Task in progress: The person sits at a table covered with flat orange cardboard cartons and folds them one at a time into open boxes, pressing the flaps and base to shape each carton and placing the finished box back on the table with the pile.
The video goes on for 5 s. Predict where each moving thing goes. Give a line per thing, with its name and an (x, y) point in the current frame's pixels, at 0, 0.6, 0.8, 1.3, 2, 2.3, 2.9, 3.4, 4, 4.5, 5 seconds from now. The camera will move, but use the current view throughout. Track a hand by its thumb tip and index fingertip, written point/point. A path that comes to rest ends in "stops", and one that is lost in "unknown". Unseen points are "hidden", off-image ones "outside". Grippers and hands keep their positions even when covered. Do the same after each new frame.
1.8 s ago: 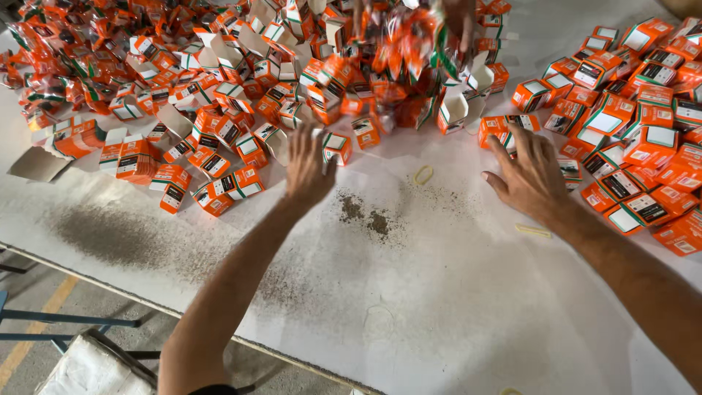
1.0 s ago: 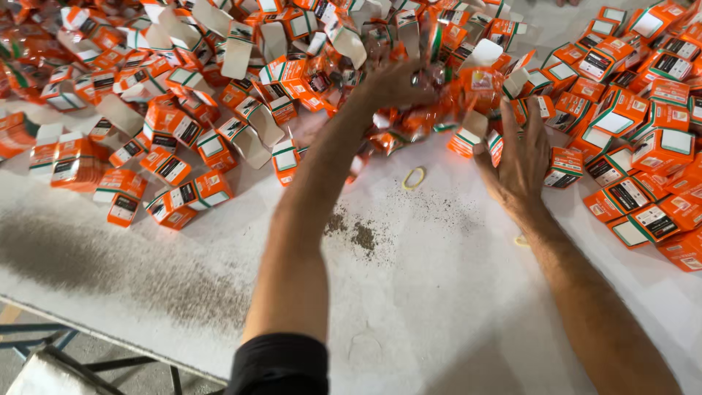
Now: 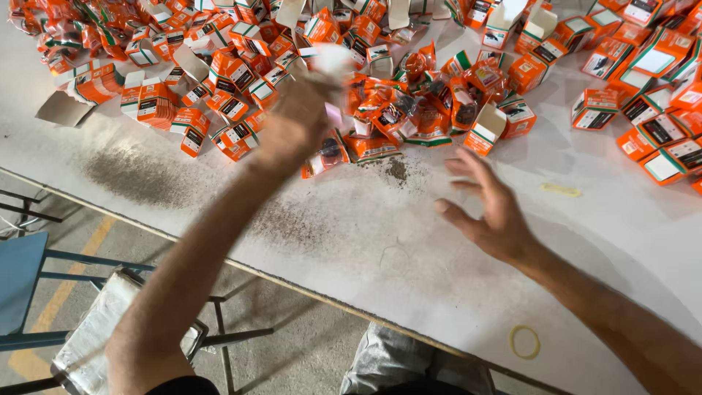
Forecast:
orange carton: (327, 72) (458, 217) (466, 222) (459, 217) (458, 216) (458, 219) (458, 228) (489, 206) (611, 177) stops
orange carton: (485, 129) (485, 129) (485, 129) (485, 129) (485, 129) (485, 129) (485, 129) (485, 129) (507, 196) (500, 204) (470, 215)
orange plastic pouch: (327, 156) (331, 154) (365, 188) (470, 236) (461, 220) hidden hidden hidden hidden hidden hidden
orange plastic pouch: hidden hidden hidden hidden hidden hidden hidden hidden hidden (463, 189) (464, 229)
left hand: (337, 126)/(330, 103) (324, 169)/(327, 142) (358, 199)/(356, 182) (453, 248)/(468, 216) (454, 206)/(446, 204) (448, 208)/(453, 210) (450, 242)/(460, 221) (454, 231)/(465, 207) (458, 147)/(490, 116) (435, 185)/(454, 170) (447, 230)/(456, 217)
right hand: (439, 208)/(459, 151) (456, 240)/(471, 196) (462, 249)/(470, 209) (457, 245)/(468, 210) (454, 246)/(478, 205) (456, 246)/(465, 216) (455, 244)/(486, 210) (491, 224)/(503, 202) (488, 219)/(520, 176) (483, 229)/(515, 183) (453, 243)/(476, 208)

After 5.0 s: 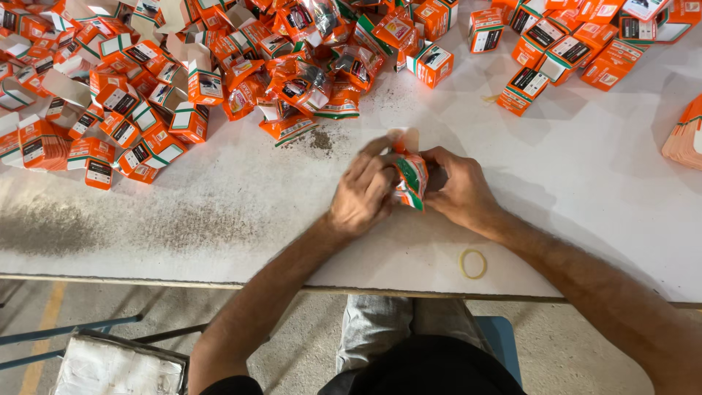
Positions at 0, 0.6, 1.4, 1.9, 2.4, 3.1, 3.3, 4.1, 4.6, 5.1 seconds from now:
orange carton: (410, 165) (408, 170) (405, 166) (407, 168) (407, 173) (515, 95) (508, 127) stops
orange carton: (431, 65) (431, 65) (431, 65) (431, 65) (431, 65) (431, 65) (442, 65) (406, 166) (410, 173) (400, 162)
orange plastic pouch: (409, 180) (417, 170) (406, 163) hidden hidden hidden hidden hidden hidden hidden
orange plastic pouch: (287, 128) (287, 128) (287, 128) (287, 128) (287, 128) (287, 128) (287, 128) (314, 147) (387, 175) (403, 172)
left hand: (396, 187)/(397, 170) (408, 165)/(412, 152) (408, 162)/(408, 151) (412, 160)/(410, 147) (405, 186)/(413, 170) (417, 123)/(415, 89) (452, 82)/(440, 40) (320, 175)/(313, 162) (389, 195)/(382, 158) (404, 185)/(409, 167)
right hand: (406, 197)/(418, 158) (404, 199)/(418, 157) (423, 192)/(411, 157) (417, 192)/(423, 169) (416, 192)/(432, 157) (492, 114)/(527, 68) (473, 116)/(505, 72) (412, 187)/(417, 144) (413, 199)/(419, 169) (405, 199)/(409, 163)

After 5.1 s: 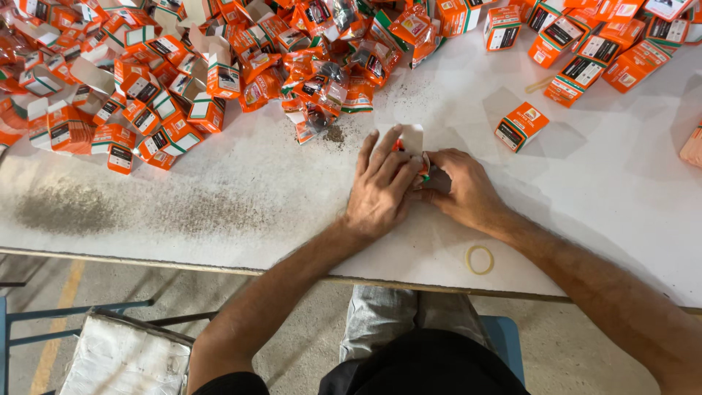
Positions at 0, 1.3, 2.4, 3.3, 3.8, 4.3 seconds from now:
orange carton: (412, 157) (410, 164) (412, 174) (550, 99) stops
orange carton: hidden hidden hidden hidden (453, 128) (437, 144)
orange plastic pouch: (309, 124) (309, 124) (309, 124) (309, 124) (309, 124) (327, 127)
left hand: (415, 181)/(421, 163) (396, 161)/(407, 161) (415, 198)/(416, 181) (391, 11)/outside (424, 160)/(453, 139) (328, 141)/(322, 125)
right hand: (416, 195)/(420, 160) (422, 194)/(415, 163) (419, 194)/(431, 156) (464, 148)/(484, 96) (451, 151)/(468, 105) (437, 168)/(443, 127)

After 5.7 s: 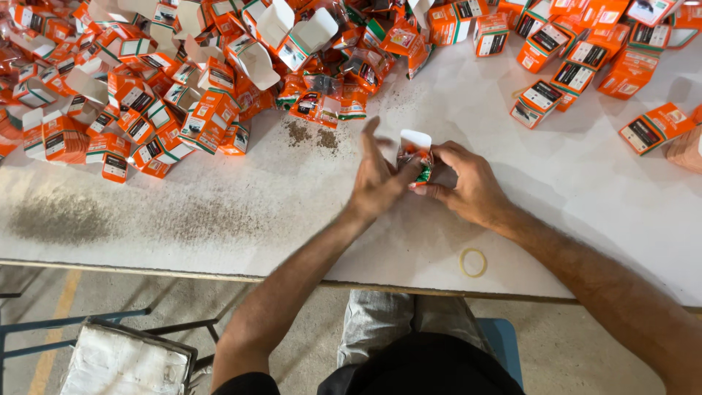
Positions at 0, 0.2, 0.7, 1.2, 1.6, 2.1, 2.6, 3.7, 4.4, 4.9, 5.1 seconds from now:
orange carton: (415, 159) (413, 161) (411, 161) (412, 171) (414, 168) (425, 156) (522, 67) stops
orange carton: hidden hidden hidden hidden hidden hidden (412, 78) (422, 168) (410, 167) stops
orange plastic pouch: (318, 106) (318, 106) (318, 106) (318, 106) (318, 106) (318, 106) (318, 106) (421, 180) (410, 173) (408, 177) hidden
left hand: (419, 160)/(399, 130) (421, 165)/(416, 153) (400, 158)/(412, 155) (401, 175)/(417, 151) (414, 181)/(415, 170) (406, 188)/(413, 166) (394, 111)/(386, 107) (408, 195)/(409, 184) (401, 168)/(388, 137) (391, 163)/(400, 165) (409, 165)/(405, 164)
right hand: (415, 191)/(421, 149) (415, 193)/(424, 149) (423, 191)/(417, 163) (419, 185)/(437, 155) (423, 186)/(437, 155) (443, 172)/(433, 157) (418, 185)/(451, 118) (421, 197)/(426, 158) (413, 203)/(421, 158) (418, 200)/(415, 169) (417, 198)/(415, 170)

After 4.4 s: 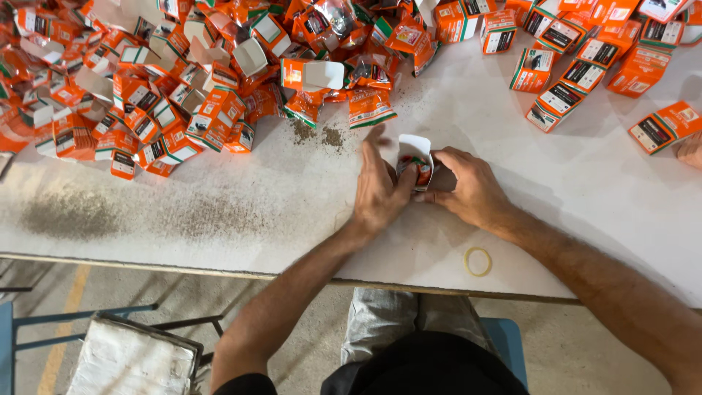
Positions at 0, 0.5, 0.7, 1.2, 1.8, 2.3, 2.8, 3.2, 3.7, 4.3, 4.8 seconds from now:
orange carton: (415, 165) (414, 165) (414, 167) (415, 174) (415, 175) (524, 87) stops
orange carton: (311, 75) (311, 75) (311, 75) (311, 75) (311, 75) (334, 54) (437, 147) (430, 157) (418, 153) (410, 161) (415, 162)
orange plastic pouch: (370, 109) (370, 109) (370, 109) (370, 109) (370, 109) (370, 109) (375, 103) (385, 140) (416, 162) (412, 167) hidden
left hand: (406, 166)/(393, 135) (396, 161)/(405, 163) (414, 163)/(410, 162) (416, 187)/(416, 170) (413, 197)/(414, 176) (334, 72)/(316, 50) (379, 118)/(372, 92) (394, 161)/(390, 143) (422, 188)/(424, 152) (408, 157)/(406, 153) (412, 160)/(413, 158)
right hand: (417, 201)/(426, 156) (422, 198)/(420, 168) (422, 197)/(420, 168) (422, 193)/(438, 158) (423, 195)/(424, 183) (432, 157)/(462, 99) (425, 176)/(438, 130) (426, 193)/(434, 156) (418, 199)/(424, 157) (416, 192)/(437, 141) (422, 193)/(425, 166)

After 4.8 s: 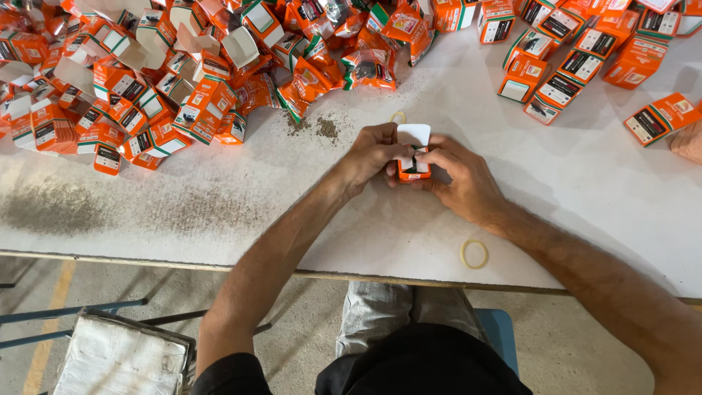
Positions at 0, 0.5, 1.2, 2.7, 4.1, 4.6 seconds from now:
orange carton: (414, 155) (414, 164) (428, 142) hidden hidden hidden
orange carton: (241, 49) (241, 49) (241, 49) (383, 161) (399, 156) (401, 167)
orange plastic pouch: (306, 87) (306, 87) (306, 87) (334, 157) (397, 161) hidden
left hand: (407, 152)/(408, 151) (407, 182)/(414, 159) (397, 185)/(411, 158) (340, 176)/(339, 163) (384, 155)/(401, 150) (396, 172)/(400, 153)
right hand: (417, 186)/(420, 159) (414, 182)/(433, 144) (445, 161)/(431, 150) (387, 189)/(393, 153) (415, 184)/(404, 157) (409, 186)/(420, 153)

